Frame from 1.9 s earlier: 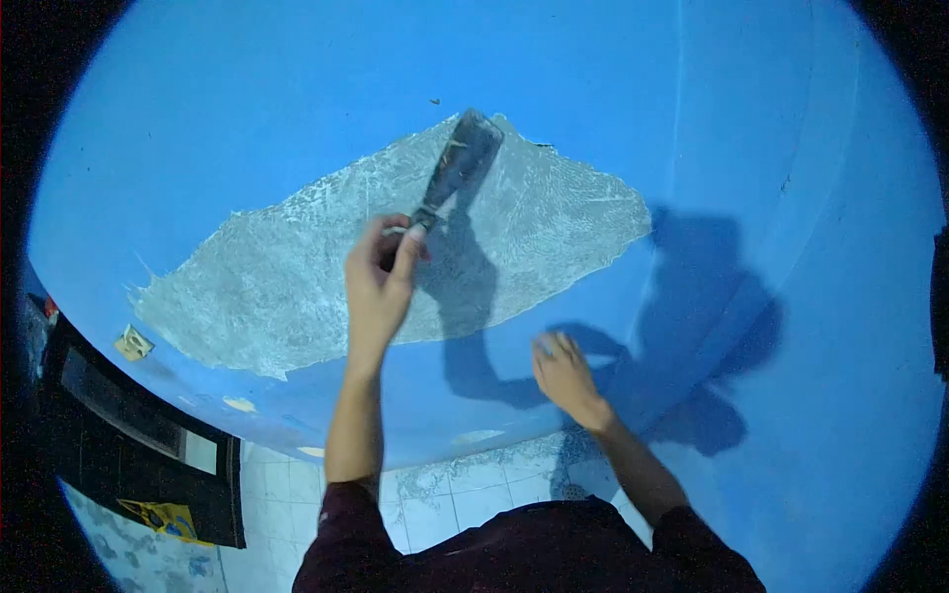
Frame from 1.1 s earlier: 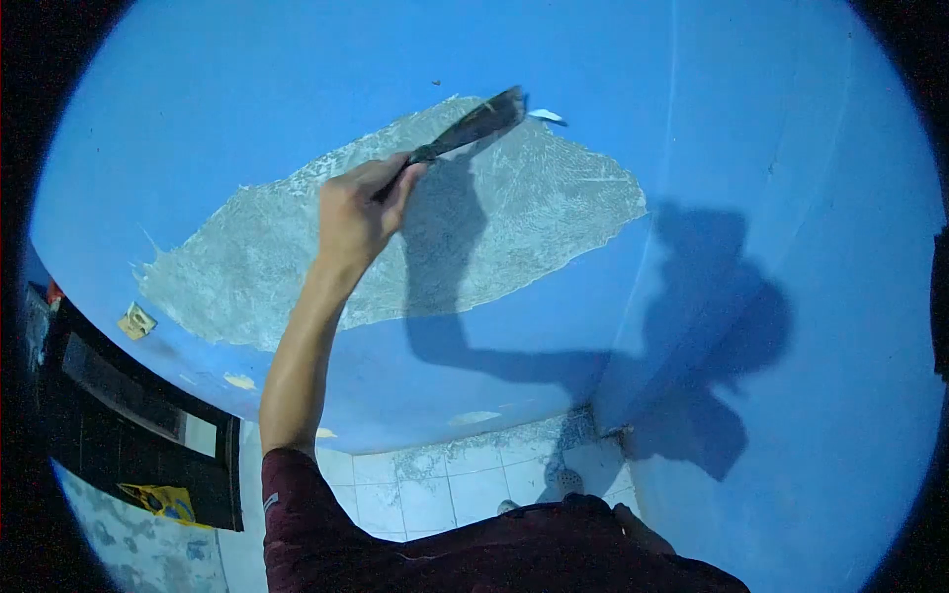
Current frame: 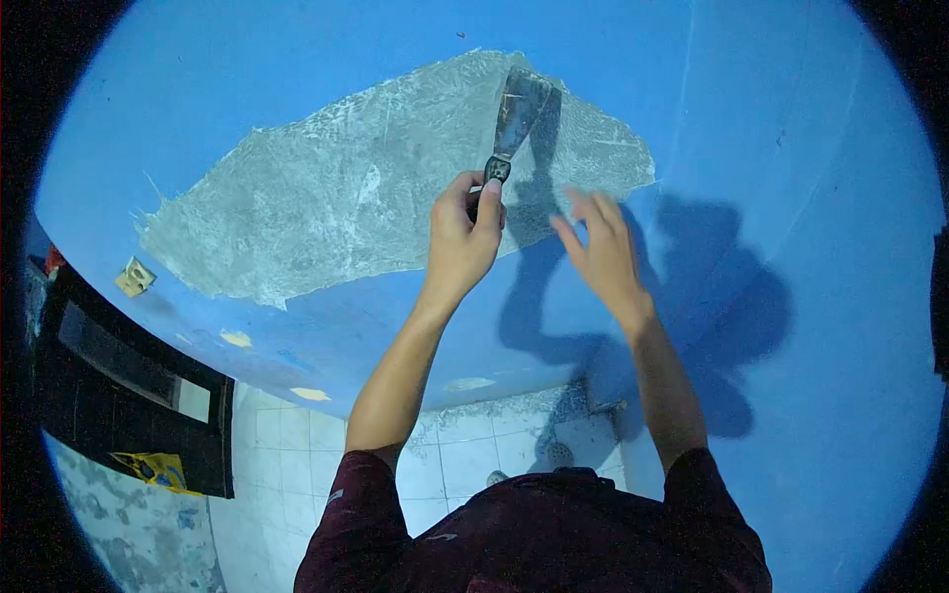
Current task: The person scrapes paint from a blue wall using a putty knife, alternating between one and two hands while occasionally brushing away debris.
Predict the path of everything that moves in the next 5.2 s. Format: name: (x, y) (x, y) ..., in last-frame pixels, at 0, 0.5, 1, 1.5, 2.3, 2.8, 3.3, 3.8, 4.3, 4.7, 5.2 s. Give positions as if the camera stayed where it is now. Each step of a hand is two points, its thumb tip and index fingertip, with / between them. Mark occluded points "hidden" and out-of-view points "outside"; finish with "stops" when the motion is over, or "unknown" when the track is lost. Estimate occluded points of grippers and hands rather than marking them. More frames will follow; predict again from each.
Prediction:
metal putty knife with black handle: (503, 150) (511, 138) (513, 137) (522, 137) (518, 170) (545, 159) (557, 161) (544, 153) (545, 151) (545, 153) (528, 147)
left hand: (498, 185)/(501, 192) (505, 181)/(506, 187) (513, 178)/(514, 173) (523, 174)/(524, 168) (508, 206)/(513, 218) (538, 192)/(537, 209) (554, 197)/(557, 206) (541, 186)/(533, 185) (543, 188)/(542, 185) (538, 188)/(539, 190) (517, 179)/(516, 182)
right hand: (560, 222)/(569, 191) (526, 130)/(530, 93) (529, 120)/(538, 87) (536, 118)/(538, 82) (576, 365)/(578, 358) (558, 163)/(564, 125) (563, 145)/(568, 111) (555, 140)/(562, 108) (555, 139)/(562, 108) (564, 150)/(566, 116) (583, 455)/(588, 449)

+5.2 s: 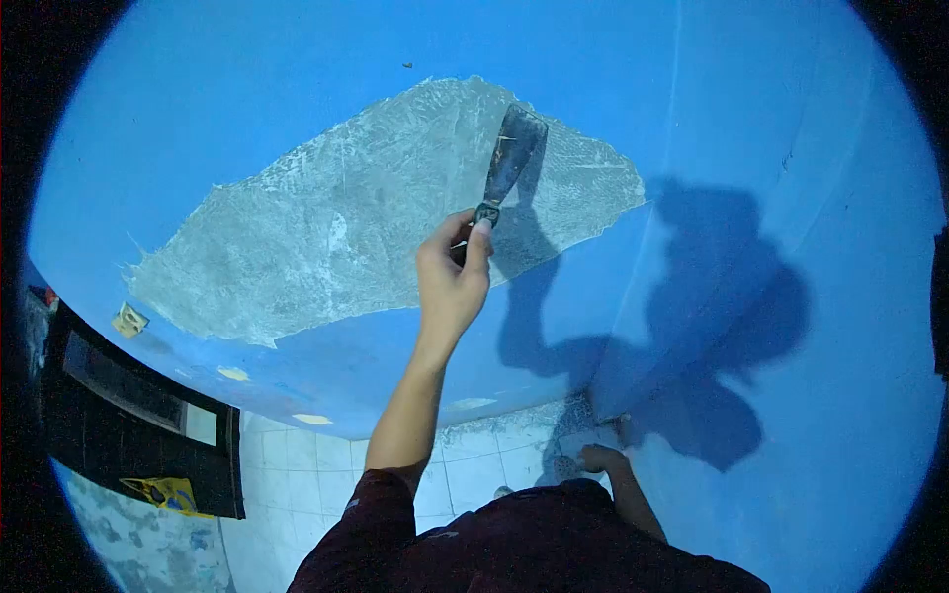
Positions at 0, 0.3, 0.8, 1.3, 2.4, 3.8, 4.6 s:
metal putty knife with black handle: (497, 184) (507, 186) (512, 186) (508, 183) (511, 183) (451, 135) (467, 168)
left hand: (485, 223)/(487, 223) (504, 229)/(508, 227) (509, 221)/(520, 220) (504, 222)/(512, 210) (512, 225)/(512, 209) (429, 159)/(415, 150) (454, 207)/(446, 203)
right hand: (584, 476)/(590, 469) (557, 297)/(567, 255) (526, 180)/(530, 133) (520, 176)/(524, 125) (525, 170)/(516, 122) (549, 404)/(548, 390) (543, 387)/(542, 370)

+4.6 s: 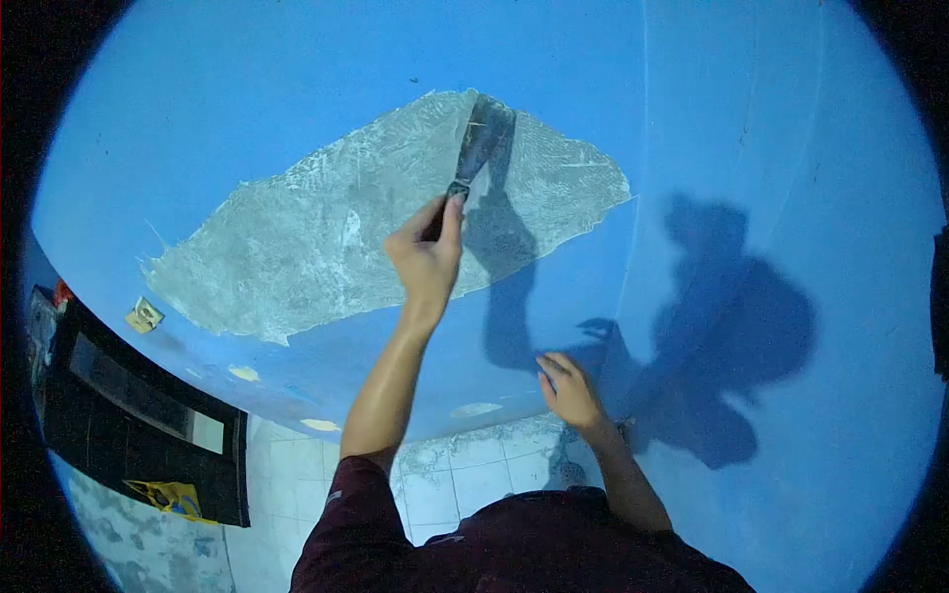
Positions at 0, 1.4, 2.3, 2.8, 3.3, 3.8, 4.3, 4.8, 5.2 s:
metal putty knife with black handle: (466, 168) (467, 165) (493, 189) (503, 178) (508, 176) (506, 180) (502, 176) (449, 161) (460, 146)
left hand: (455, 200)/(448, 199) (457, 194)/(448, 188) (486, 226)/(485, 220) (508, 209)/(520, 224) (510, 216)/(509, 209) (509, 219)/(506, 211) (501, 217)/(498, 209) (433, 193)/(437, 191) (439, 177)/(438, 173)
right hand: (543, 375)/(541, 359) (554, 401)/(557, 386) (544, 310)/(552, 264) (512, 158)/(510, 123) (516, 149)/(519, 117) (513, 157)/(512, 127) (512, 152)/(511, 120) (526, 279)/(524, 258) (542, 356)/(540, 339)

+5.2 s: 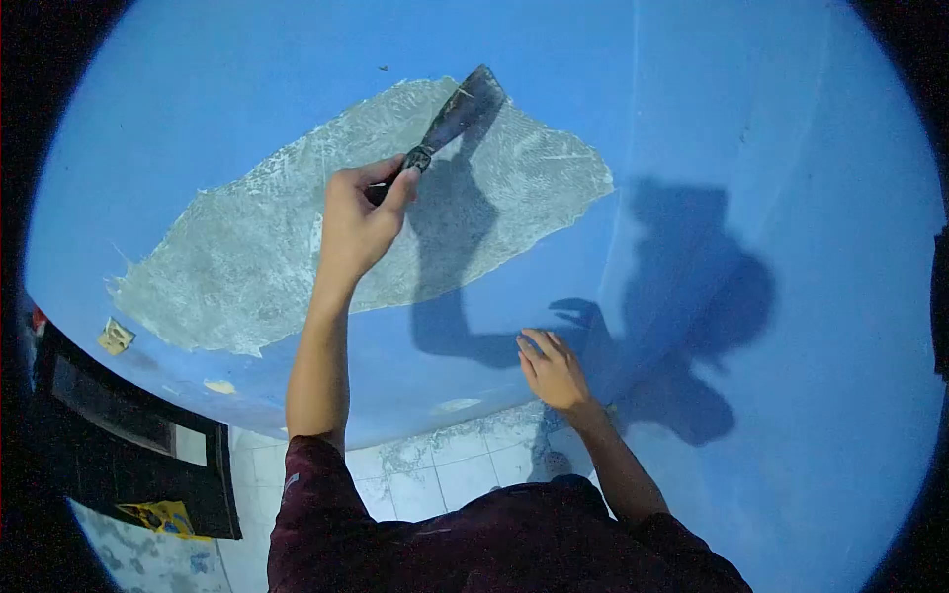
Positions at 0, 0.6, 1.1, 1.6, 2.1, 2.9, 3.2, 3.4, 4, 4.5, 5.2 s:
metal putty knife with black handle: (434, 139) (500, 203) (520, 186) (523, 188) (515, 187) (517, 187) (477, 169) (480, 172) (535, 196) stops
left hand: (413, 175)/(411, 170) (495, 236)/(499, 233) (523, 218)/(522, 224) (526, 227)/(511, 219) (518, 226)/(507, 215) (516, 223)/(507, 211) (459, 200)/(462, 197) (467, 204)/(467, 201) (539, 228)/(539, 220) (546, 237)/(535, 220) (535, 242)/(521, 230)
right hand: (525, 356)/(523, 339) (538, 227)/(550, 177) (528, 171)/(532, 136) (529, 166)/(531, 132) (522, 165)/(526, 136) (535, 181)/(535, 142) (535, 296)/(534, 272) (540, 287)/(537, 262) (542, 183)/(546, 145) (546, 183)/(547, 147) (546, 164)/(548, 142)

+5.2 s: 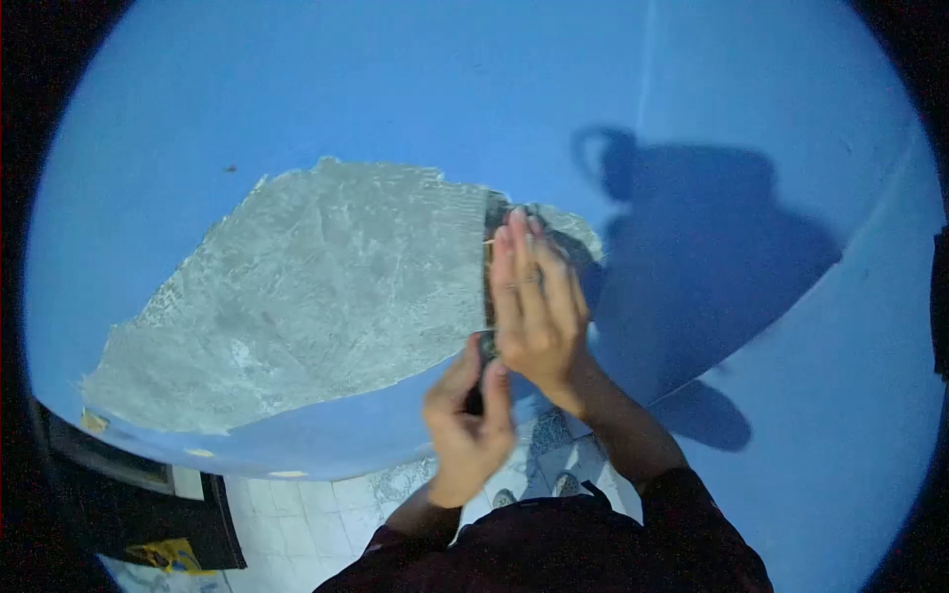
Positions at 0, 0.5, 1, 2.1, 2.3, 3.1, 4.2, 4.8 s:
metal putty knife with black handle: (495, 308) (482, 309) (417, 267) (529, 318) (524, 311) (514, 301) (538, 313) (554, 312)
left hand: (494, 368)/(478, 344) (478, 358)/(473, 334) (383, 318)/(384, 302) (536, 371)/(547, 348) (527, 361)/(534, 332) (509, 344)/(514, 325) (540, 352)/(548, 349) (556, 352)/(560, 341)
right hand: (507, 260)/(509, 229) (522, 313)/(523, 263) (558, 409)/(564, 384) (539, 286)/(542, 245) (536, 281)/(543, 241) (531, 268)/(537, 233) (551, 289)/(561, 243) (564, 286)/(567, 239)

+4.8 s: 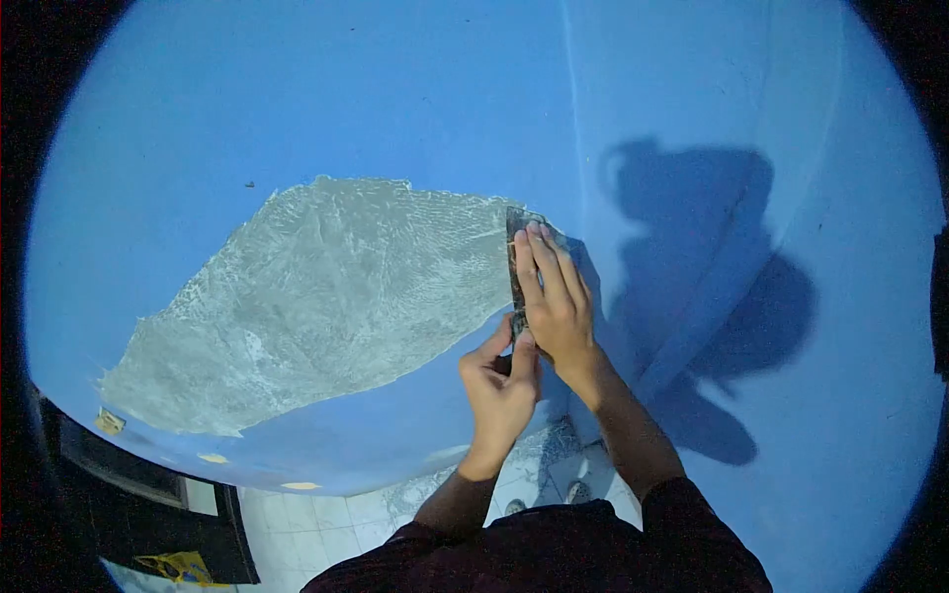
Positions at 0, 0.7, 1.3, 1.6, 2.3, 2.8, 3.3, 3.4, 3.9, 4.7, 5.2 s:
metal putty knife with black handle: (519, 296) (508, 290) (515, 290) (477, 286) (487, 271) (442, 315) (410, 298) (412, 296) (400, 292) (409, 285) (399, 289)
left hand: (522, 331)/(527, 323) (511, 327)/(516, 318) (516, 325)/(519, 317) (474, 323)/(476, 302) (477, 309)/(482, 297) (443, 346)/(458, 344) (418, 342)/(433, 354) (420, 339)/(431, 354) (405, 338)/(416, 348) (413, 323)/(424, 351) (395, 327)/(405, 346)
right hand: (528, 274)/(524, 232) (523, 263)/(526, 226) (528, 265)/(525, 228) (523, 327)/(524, 291) (531, 364)/(534, 334) (455, 273)/(444, 226) (422, 262)/(408, 217) (423, 259)/(409, 218) (419, 253)/(407, 210) (427, 253)/(407, 207) (423, 272)/(409, 225)

